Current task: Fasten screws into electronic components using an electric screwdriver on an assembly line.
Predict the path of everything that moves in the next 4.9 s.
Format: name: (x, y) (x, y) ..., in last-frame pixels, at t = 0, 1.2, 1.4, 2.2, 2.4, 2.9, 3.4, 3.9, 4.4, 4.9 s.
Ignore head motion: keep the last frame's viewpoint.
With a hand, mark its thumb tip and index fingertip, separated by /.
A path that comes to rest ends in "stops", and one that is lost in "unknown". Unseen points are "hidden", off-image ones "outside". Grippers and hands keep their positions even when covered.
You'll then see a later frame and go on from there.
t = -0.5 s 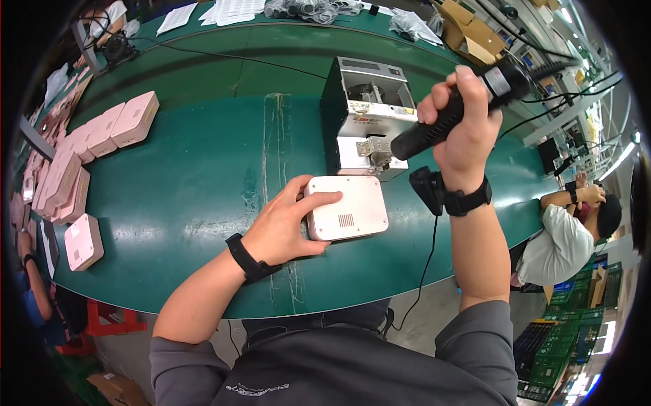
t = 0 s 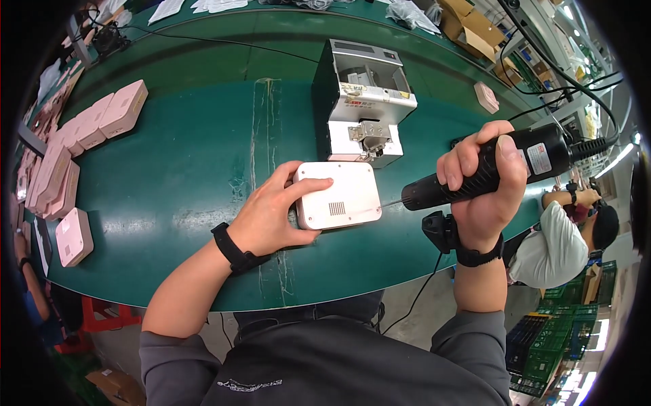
black electric screwdriver: (486, 170) (463, 113) (473, 166) (460, 165) (473, 106) (465, 170) (413, 191) (503, 165) (467, 196) (454, 197)
pale pink plastic device housing: (338, 195) (332, 198) (330, 197) (323, 196) (330, 199) (318, 198) (305, 202) (407, 222) (250, 124) (285, 32)
right hand: (509, 140)/(483, 135) (473, 71)/(447, 76) (494, 126)/(460, 121) (478, 135)/(450, 125) (488, 66)/(464, 62) (505, 127)/(448, 117) (364, 184)/(365, 161) (479, 139)/(458, 129) (472, 171)/(464, 174) (478, 177)/(464, 175)

